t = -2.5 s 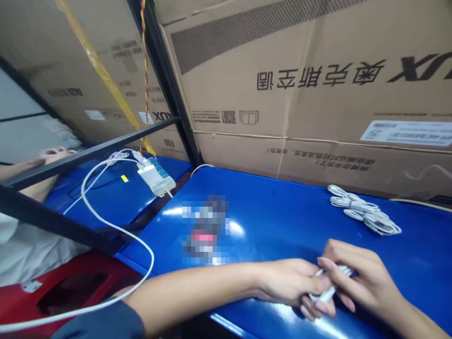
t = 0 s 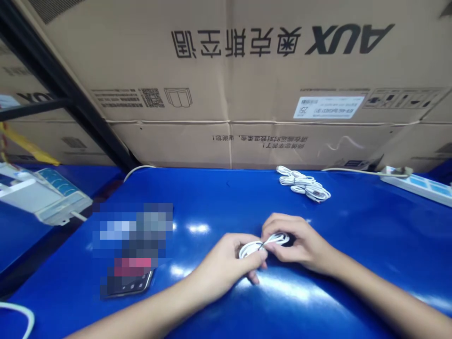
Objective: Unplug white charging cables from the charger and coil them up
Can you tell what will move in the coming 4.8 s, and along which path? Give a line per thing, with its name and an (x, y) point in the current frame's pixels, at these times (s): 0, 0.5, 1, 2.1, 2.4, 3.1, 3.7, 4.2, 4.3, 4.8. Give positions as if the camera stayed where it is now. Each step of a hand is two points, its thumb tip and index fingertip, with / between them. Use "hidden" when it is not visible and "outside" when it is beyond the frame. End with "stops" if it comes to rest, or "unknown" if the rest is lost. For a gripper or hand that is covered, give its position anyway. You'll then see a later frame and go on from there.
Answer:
white charging cable with black tie: (263, 245) (262, 249) (257, 238) (260, 239) (260, 239) (256, 246) (256, 246) (260, 239) (260, 241) (262, 243)
left hand: (272, 254)/(267, 263) (267, 256)/(264, 254) (265, 244)/(258, 246) (261, 239)/(258, 243) (260, 238)/(258, 245) (263, 235)/(255, 245) (265, 237)/(255, 233) (265, 238)/(256, 224) (265, 239)/(257, 226) (268, 250)/(256, 230)
right hand: (265, 247)/(263, 247) (264, 249)/(263, 246) (264, 245)/(257, 236) (265, 242)/(263, 240) (262, 244)/(261, 239) (266, 254)/(255, 254) (256, 257)/(255, 251) (261, 247)/(255, 238) (261, 250)/(254, 239) (262, 257)/(257, 243)

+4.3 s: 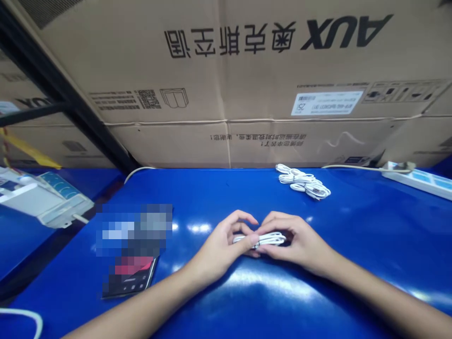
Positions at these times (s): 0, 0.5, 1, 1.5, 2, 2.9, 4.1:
white charging cable with black tie: (258, 240) (261, 243) (261, 245) (260, 242) (263, 222) (311, 179) hidden
left hand: (263, 238)/(256, 226) (266, 249)/(254, 230) (268, 252)/(254, 238) (266, 246)/(253, 241) (259, 230)/(252, 219) (250, 243)/(257, 234) (256, 257)/(262, 246)
right hand: (260, 249)/(253, 239) (260, 256)/(255, 242) (262, 251)/(257, 251) (263, 248)/(262, 249) (264, 228)/(260, 221) (303, 180)/(299, 170) (286, 211)/(281, 188)

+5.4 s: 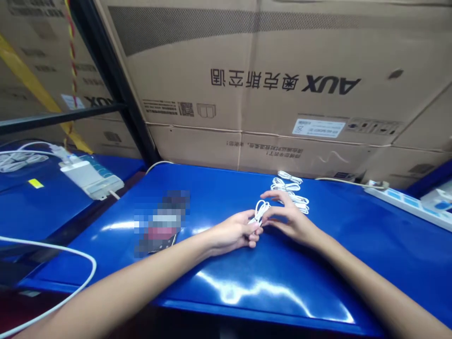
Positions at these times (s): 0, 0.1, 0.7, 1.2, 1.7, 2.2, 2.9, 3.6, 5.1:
white charging cable with orange USB plug: (258, 215) (257, 210) (263, 219) (258, 221) (258, 215) (255, 216) (254, 223) (252, 216) (240, 270)
left hand: (268, 227)/(265, 220) (264, 220)/(263, 214) (269, 232)/(267, 219) (264, 221)/(256, 221) (264, 218)/(253, 214) (262, 216)/(253, 214) (246, 220)/(247, 215) (237, 218)/(246, 205) (234, 266)/(233, 266)
right hand: (266, 219)/(264, 223) (270, 212)/(267, 217) (286, 193)/(281, 195) (267, 217)/(259, 207) (259, 218)/(260, 212) (260, 215)/(261, 211) (264, 226)/(259, 227) (262, 217)/(256, 214) (248, 272)/(244, 276)

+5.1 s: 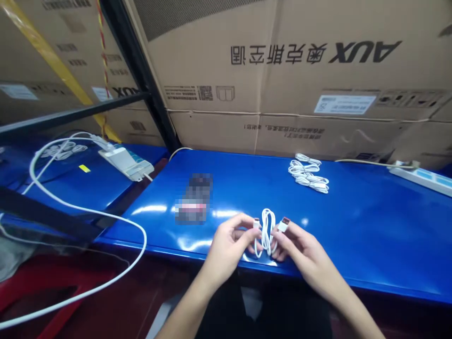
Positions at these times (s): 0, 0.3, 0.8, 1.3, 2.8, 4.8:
white charging cable with orange USB plug: (267, 233) (267, 232) (269, 235) (272, 230) (286, 245) (303, 213)
left hand: (262, 228)/(260, 230) (259, 238)/(269, 248) (263, 221)/(262, 224) (265, 219)/(267, 224) (134, 184)/(116, 181) (216, 182)/(213, 167)
right hand: (274, 233)/(269, 238) (276, 243)/(263, 253) (276, 230)/(272, 230) (276, 230)/(273, 225) unknown

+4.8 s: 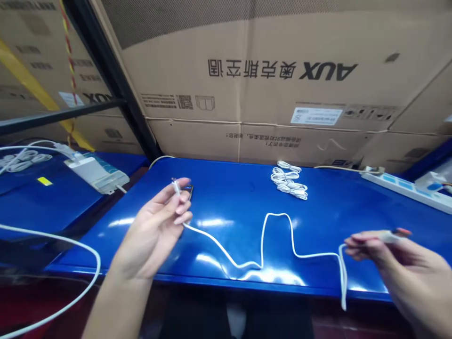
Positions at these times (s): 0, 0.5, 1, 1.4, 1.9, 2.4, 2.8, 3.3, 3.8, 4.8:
white charging cable with orange USB plug: (277, 226) (275, 234) (273, 244) (260, 249) (246, 248) (245, 239) (246, 238) (249, 242) (242, 243) (241, 244)

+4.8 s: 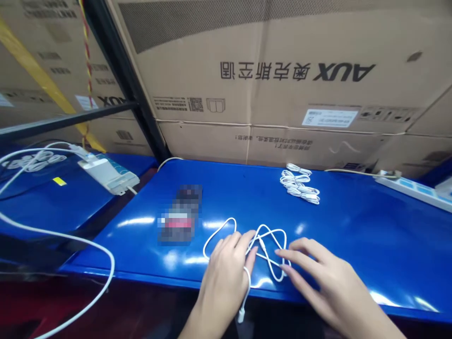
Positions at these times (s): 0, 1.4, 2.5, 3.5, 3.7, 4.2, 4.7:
white charging cable with orange USB plug: (254, 250) (258, 250) (268, 253) (256, 234) (264, 239) (272, 252) (270, 254)
left hand: (253, 248)/(256, 232) (255, 250)/(260, 242) (273, 279)/(282, 259) (249, 230)/(249, 218) (268, 223)/(272, 209) (261, 254)/(268, 232) (257, 267)/(263, 242)
right hand: (288, 265)/(276, 254) (265, 267)/(265, 234) (270, 226)/(276, 227) (272, 243)/(257, 225) (267, 255)/(256, 242) (304, 259)/(288, 244) (285, 255)/(278, 243)

